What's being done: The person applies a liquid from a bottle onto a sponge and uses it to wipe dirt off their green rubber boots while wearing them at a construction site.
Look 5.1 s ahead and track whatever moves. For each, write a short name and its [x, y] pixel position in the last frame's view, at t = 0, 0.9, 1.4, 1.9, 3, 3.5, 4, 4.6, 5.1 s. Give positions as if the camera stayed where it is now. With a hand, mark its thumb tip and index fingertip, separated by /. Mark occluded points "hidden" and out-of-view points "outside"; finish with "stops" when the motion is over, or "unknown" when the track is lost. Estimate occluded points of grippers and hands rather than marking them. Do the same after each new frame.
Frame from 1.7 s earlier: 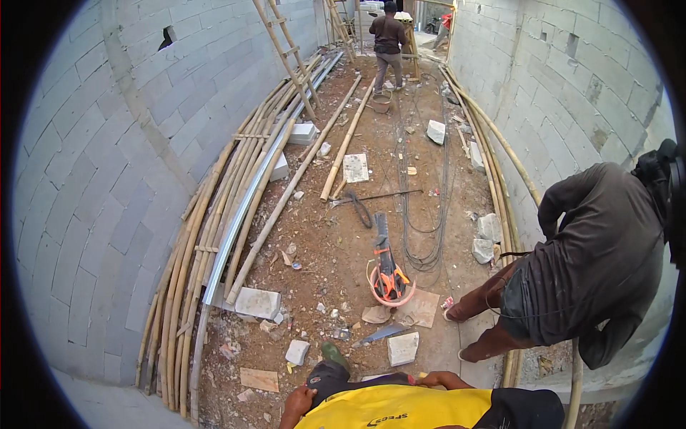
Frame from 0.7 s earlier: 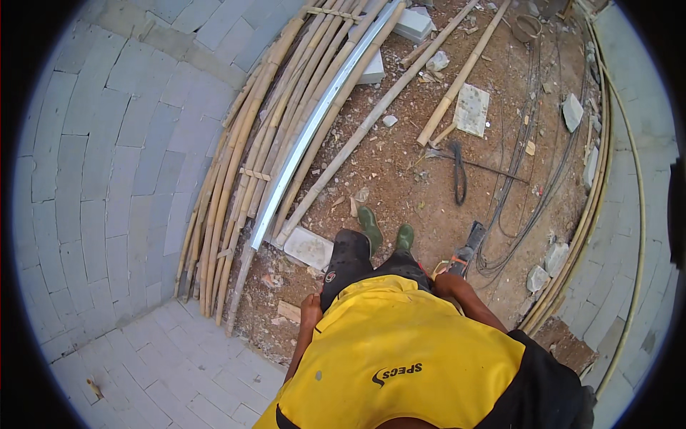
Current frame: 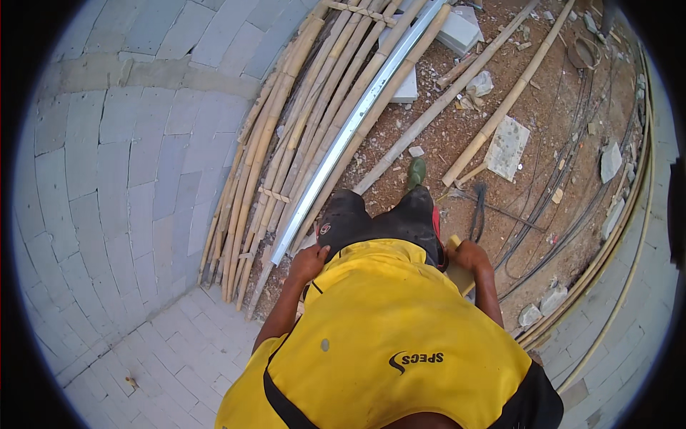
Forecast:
yellow sponge: [458, 266] [368, 96] [359, 128] [367, 142] [387, 131] [356, 97] [327, 148] [356, 145] [345, 149]
left hand: [328, 246]/[317, 256] [430, 177]/[427, 178] [441, 161]/[445, 162] [449, 193]/[448, 195] [441, 194]/[442, 193] [489, 183]/[489, 172] [478, 123]/[477, 108] [473, 125]/[474, 118] [458, 153]/[460, 149]
right hand: [451, 251]/[460, 250] [374, 101]/[362, 90] [360, 124]/[351, 120] [377, 136]/[358, 131] [387, 139]/[383, 125] [363, 101]/[353, 101] [336, 141]/[332, 149] [354, 138]/[355, 145] [357, 140]/[348, 149]

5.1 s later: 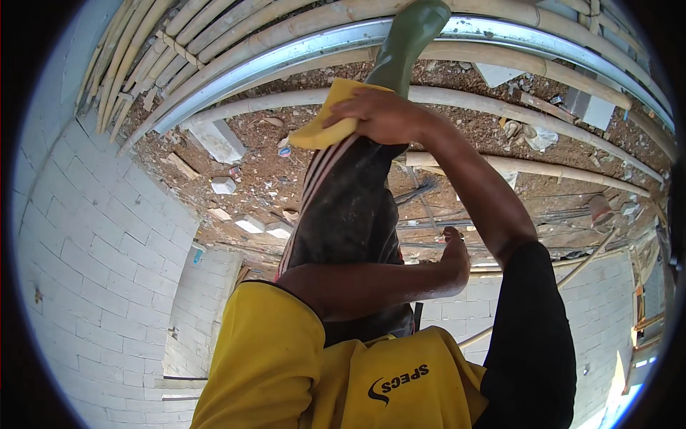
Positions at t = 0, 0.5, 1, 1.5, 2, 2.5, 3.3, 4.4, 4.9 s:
yellow sponge: [334, 115] [352, 110] [362, 113] [351, 140] [345, 84] [404, 47] [365, 85] [447, 238] [392, 269]
left hand: [448, 268]/[455, 250] [425, 269]/[432, 254] [386, 271]/[388, 263] [356, 267]/[362, 257] [379, 263]/[384, 256] [383, 264]/[385, 247] [374, 243]/[381, 247] [375, 272]/[368, 256] [356, 253]/[346, 247]
right hand: [368, 122]/[341, 117] [384, 109]/[361, 87] [379, 132]/[371, 108] [361, 131]/[352, 127] [348, 118]/[348, 97] [396, 67]/[402, 49] [360, 96]/[371, 75] [447, 242]/[461, 218] [385, 275]/[382, 273]

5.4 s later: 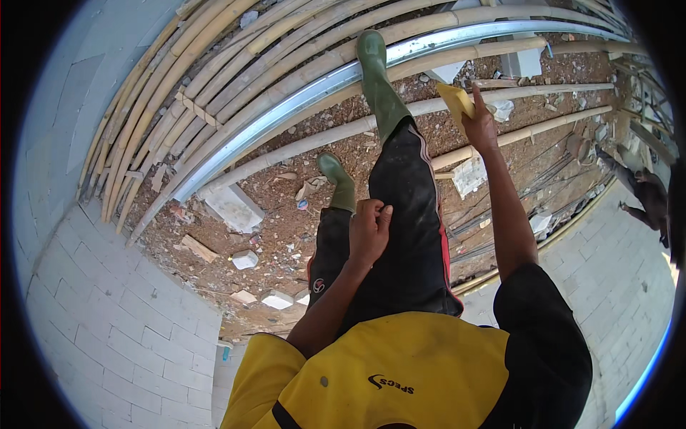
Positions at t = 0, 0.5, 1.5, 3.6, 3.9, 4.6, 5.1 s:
yellow sponge: [457, 105] [403, 109] [395, 121] hidden [410, 116] [404, 135] [410, 137]
left hand: [392, 208]/[383, 204] [355, 225]/[334, 224] [355, 221]/[341, 220] [329, 222]/[317, 217] [342, 222]/[330, 217] [340, 219]/[326, 219] [345, 218]/[332, 219]
right hand: [467, 112]/[475, 81] [414, 115]/[400, 117] [400, 144]/[402, 140] [382, 143]/[378, 136] [399, 120]/[396, 116] [405, 146]/[395, 137] [420, 142]/[415, 139]

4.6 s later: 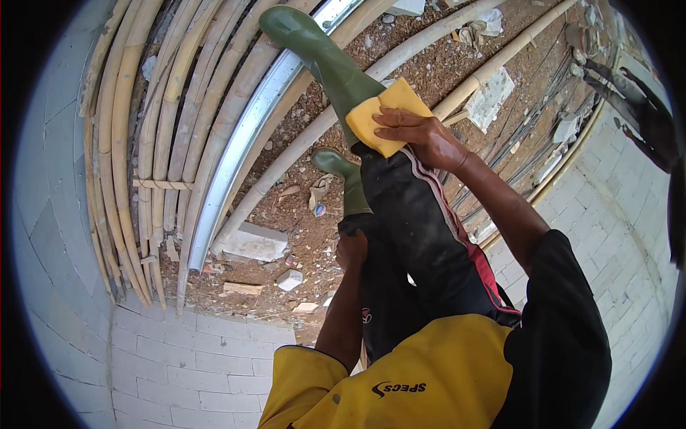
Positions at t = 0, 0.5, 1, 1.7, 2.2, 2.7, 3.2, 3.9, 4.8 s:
yellow sponge: [389, 117] [398, 102] [385, 148] outside [281, 17] [358, 14] [388, 65] outside [314, 7]
left hand: [360, 228]/[346, 231] [365, 225]/[352, 229] [368, 222]/[358, 225] [370, 227]/[359, 231] [368, 229]/[357, 232] [366, 228]/[356, 233] [365, 230]/[353, 234] [366, 229]/[358, 234] [381, 219]/[369, 225]
right hand: [398, 131]/[379, 126] [414, 104]/[406, 102] [417, 154]/[415, 148] outside [294, 24]/[285, 20] [342, 11]/[344, 7] [368, 45]/[368, 43] outside [315, 0]/outside

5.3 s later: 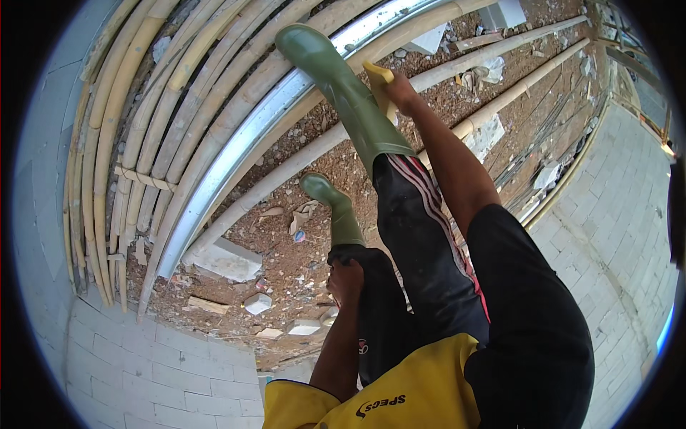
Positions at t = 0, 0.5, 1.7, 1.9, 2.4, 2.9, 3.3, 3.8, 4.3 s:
yellow sponge: [381, 88] [445, 132] [376, 124] [449, 180] [516, 241] [612, 269] [637, 198] [629, 269] [616, 146]
left hand: [352, 259]/[337, 261] [349, 258]/[333, 259] [344, 257]/[330, 261] [325, 264]/[308, 264] [247, 335]/[243, 329] [641, 266]/[615, 232] [633, 203]/[630, 184] [631, 271]/[627, 271] [617, 149]/[615, 146]
right hand: [375, 89]/[369, 78] [442, 127]/[434, 113] [390, 130]/[367, 118] [460, 169]/[443, 151] [516, 257]/[525, 240] [614, 281]/[618, 260] [610, 216]/[613, 203] [596, 167]/[593, 164] [608, 161]/[602, 158]

